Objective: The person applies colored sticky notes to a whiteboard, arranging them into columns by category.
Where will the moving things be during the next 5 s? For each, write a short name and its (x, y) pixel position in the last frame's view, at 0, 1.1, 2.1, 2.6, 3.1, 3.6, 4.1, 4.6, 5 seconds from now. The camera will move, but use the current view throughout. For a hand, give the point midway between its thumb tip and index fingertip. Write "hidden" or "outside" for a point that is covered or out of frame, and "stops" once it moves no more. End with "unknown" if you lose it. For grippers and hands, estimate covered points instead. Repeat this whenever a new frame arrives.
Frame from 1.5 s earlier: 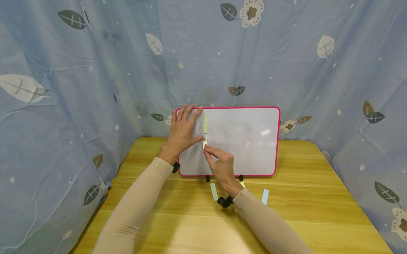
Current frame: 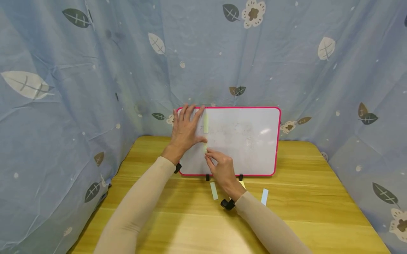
left hand: (204, 124) (204, 147) (207, 181) (207, 190) stops
right hand: (203, 156) (211, 169) (212, 188) (211, 196) (211, 196) (210, 193) stops

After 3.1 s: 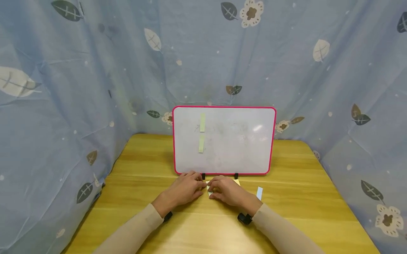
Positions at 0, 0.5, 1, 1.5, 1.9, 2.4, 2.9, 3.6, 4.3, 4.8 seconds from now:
narrow green sticky note: hidden hidden hidden hidden (208, 183) (210, 182) (209, 184) (211, 184) (209, 176) (210, 167)
left hand: (202, 190) (201, 190) (202, 190) (202, 190) (202, 190) (204, 187) (206, 187) (206, 196) stops
right hand: (207, 195) (206, 192) (205, 190) (205, 190) (207, 189) (208, 191) (208, 189) (210, 181) (209, 172) (211, 164)

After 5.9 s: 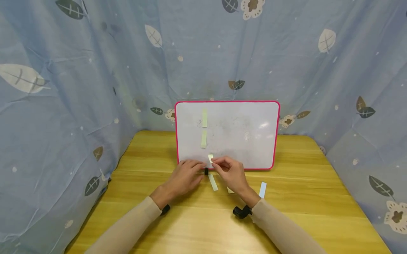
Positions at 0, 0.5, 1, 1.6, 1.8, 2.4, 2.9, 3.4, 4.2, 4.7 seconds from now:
narrow green sticky note: (211, 159) (207, 158) stops
square yellow sticky note pad: (231, 189) (231, 189) (231, 189) (231, 189) (231, 189) (231, 189) (231, 189) (231, 189) (231, 189) (234, 181)
left hand: (203, 171) (197, 162) (196, 160) (196, 160) (197, 161) (197, 158) (197, 161) (197, 164) (211, 176) (228, 190)
right hand: (210, 166) (206, 165) (203, 164) (202, 163) (202, 163) (202, 165) (201, 164) (202, 166) (224, 171) (235, 183)

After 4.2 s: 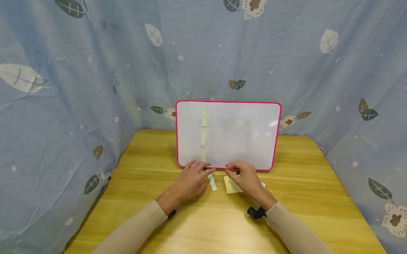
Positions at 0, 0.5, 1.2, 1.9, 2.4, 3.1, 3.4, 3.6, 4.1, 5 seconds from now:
square yellow sticky note: hidden hidden hidden hidden hidden hidden (227, 183) (227, 182) (228, 182) (230, 173)
left hand: (210, 176) (226, 190) (220, 191) (219, 190) (219, 192) (219, 192) (218, 191) (217, 191) (221, 198) (221, 199)
right hand: (223, 171) (234, 183) (227, 191) (227, 190) (233, 189) (227, 190) (228, 187) (228, 184) (230, 183) (231, 170)

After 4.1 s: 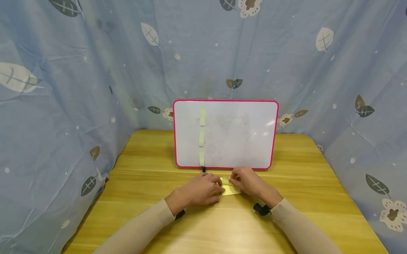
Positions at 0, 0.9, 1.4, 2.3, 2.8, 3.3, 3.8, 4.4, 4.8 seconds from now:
square yellow sticky note: (227, 181) (229, 172) (232, 165) (231, 136) (231, 128) (228, 122) (223, 116) stops
left hand: (220, 197) (220, 198) (221, 198) (221, 192) (217, 151) (209, 117) (210, 103) stops
right hand: (228, 182) (230, 169) (234, 162) (235, 144) (232, 135) (229, 129) (222, 122) stops

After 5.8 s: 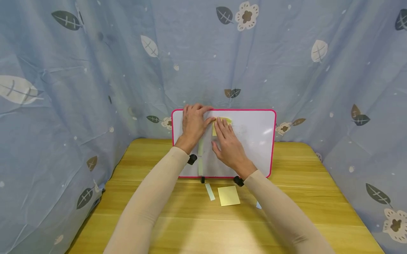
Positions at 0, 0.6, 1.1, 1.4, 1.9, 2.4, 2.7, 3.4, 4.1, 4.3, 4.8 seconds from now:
left hand: (212, 113) (212, 113) (212, 116) (211, 124) (211, 149) (215, 177) (216, 188) (217, 199) stops
right hand: (213, 133) (224, 130) (233, 135) (232, 146) (230, 165) (228, 183) (227, 189) (227, 198) stops

